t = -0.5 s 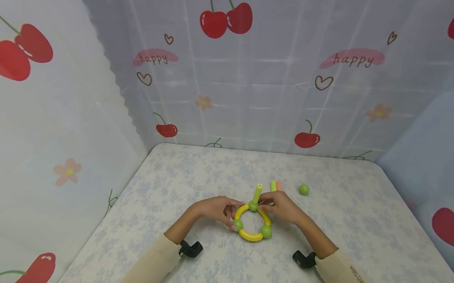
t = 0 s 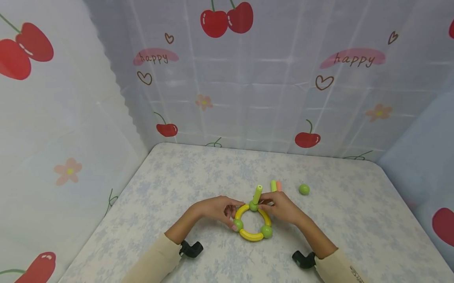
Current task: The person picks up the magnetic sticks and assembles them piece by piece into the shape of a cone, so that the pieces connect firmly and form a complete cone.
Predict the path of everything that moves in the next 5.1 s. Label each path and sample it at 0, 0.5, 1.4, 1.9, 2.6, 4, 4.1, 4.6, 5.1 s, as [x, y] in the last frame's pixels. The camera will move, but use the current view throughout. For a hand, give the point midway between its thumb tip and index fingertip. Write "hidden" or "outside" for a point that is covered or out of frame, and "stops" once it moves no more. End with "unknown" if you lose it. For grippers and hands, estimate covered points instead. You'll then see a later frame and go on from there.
light green magnetic stick: [258, 194] [259, 196] [269, 205] [270, 216] [265, 223] stops
left hand: [243, 216] [242, 216] [240, 210] [246, 205] [257, 203] [246, 206] stops
right hand: [258, 205] [260, 207] [271, 217] [273, 227] [270, 234] [283, 189] [283, 190] [284, 193] [281, 186]

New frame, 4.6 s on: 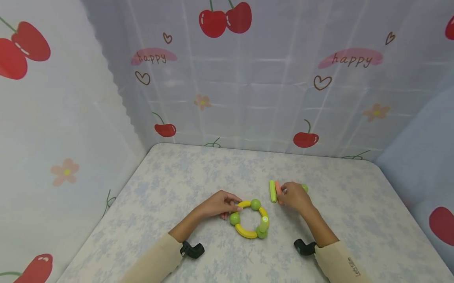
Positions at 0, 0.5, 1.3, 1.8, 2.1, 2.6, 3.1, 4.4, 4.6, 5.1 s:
light green magnetic stick: [264, 225] [264, 225] [264, 225] [264, 225] [264, 225] [264, 225] [264, 225] [251, 229] [246, 226] [239, 217]
pink magnetic stick: [279, 191] [278, 185] [264, 182] [259, 189] [258, 192] [257, 194] [257, 194] [271, 206] [273, 210] [272, 218]
left hand: [245, 206] [244, 205] [244, 206] [244, 206] [244, 205] [244, 205] [242, 209] [245, 205] [247, 204] [254, 202]
right hand: [282, 193] [279, 186] [266, 185] [261, 193] [259, 194] [259, 197] [260, 200] [274, 218] [276, 221] [278, 228]

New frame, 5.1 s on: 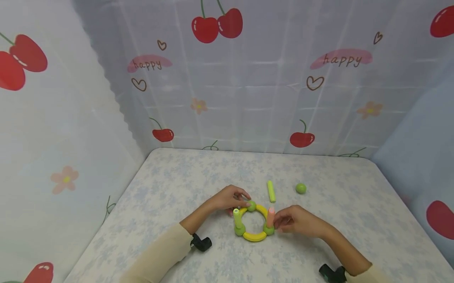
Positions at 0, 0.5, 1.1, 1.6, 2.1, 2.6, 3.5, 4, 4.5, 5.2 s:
light green magnetic stick: [271, 191] [271, 191] [270, 190] [271, 190] [270, 191] [260, 187] [254, 193] stops
left hand: [252, 203] [242, 208] stops
right hand: [277, 228] [278, 201] [273, 192] [273, 193] [273, 194] [264, 192] [256, 199] [255, 200] [275, 186] [302, 184]

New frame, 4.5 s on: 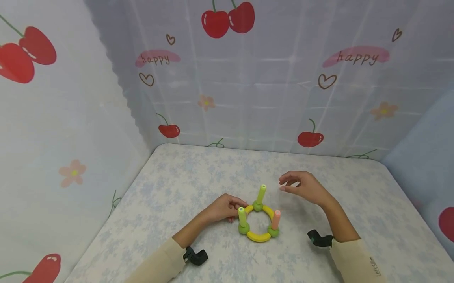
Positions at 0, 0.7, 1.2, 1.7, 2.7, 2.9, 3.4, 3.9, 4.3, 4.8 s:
green magnetic ball: [308, 188] [308, 188] [308, 190] [307, 190] [291, 178] [286, 178] [273, 179] [267, 181] [266, 183] [263, 186]
left hand: [248, 210] [248, 210] [248, 210] [248, 210] [248, 210] [248, 210] [248, 210] [248, 210] [240, 214] [247, 218]
right hand: [282, 186] [309, 185] [310, 190] [308, 190] [292, 177] [288, 177] [277, 179] [270, 182] [269, 182] [267, 185]

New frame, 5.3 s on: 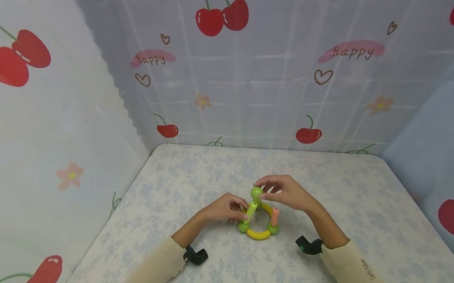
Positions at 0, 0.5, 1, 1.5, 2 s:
right hand: [260, 193] [259, 197] [276, 194] [273, 214] [269, 213]

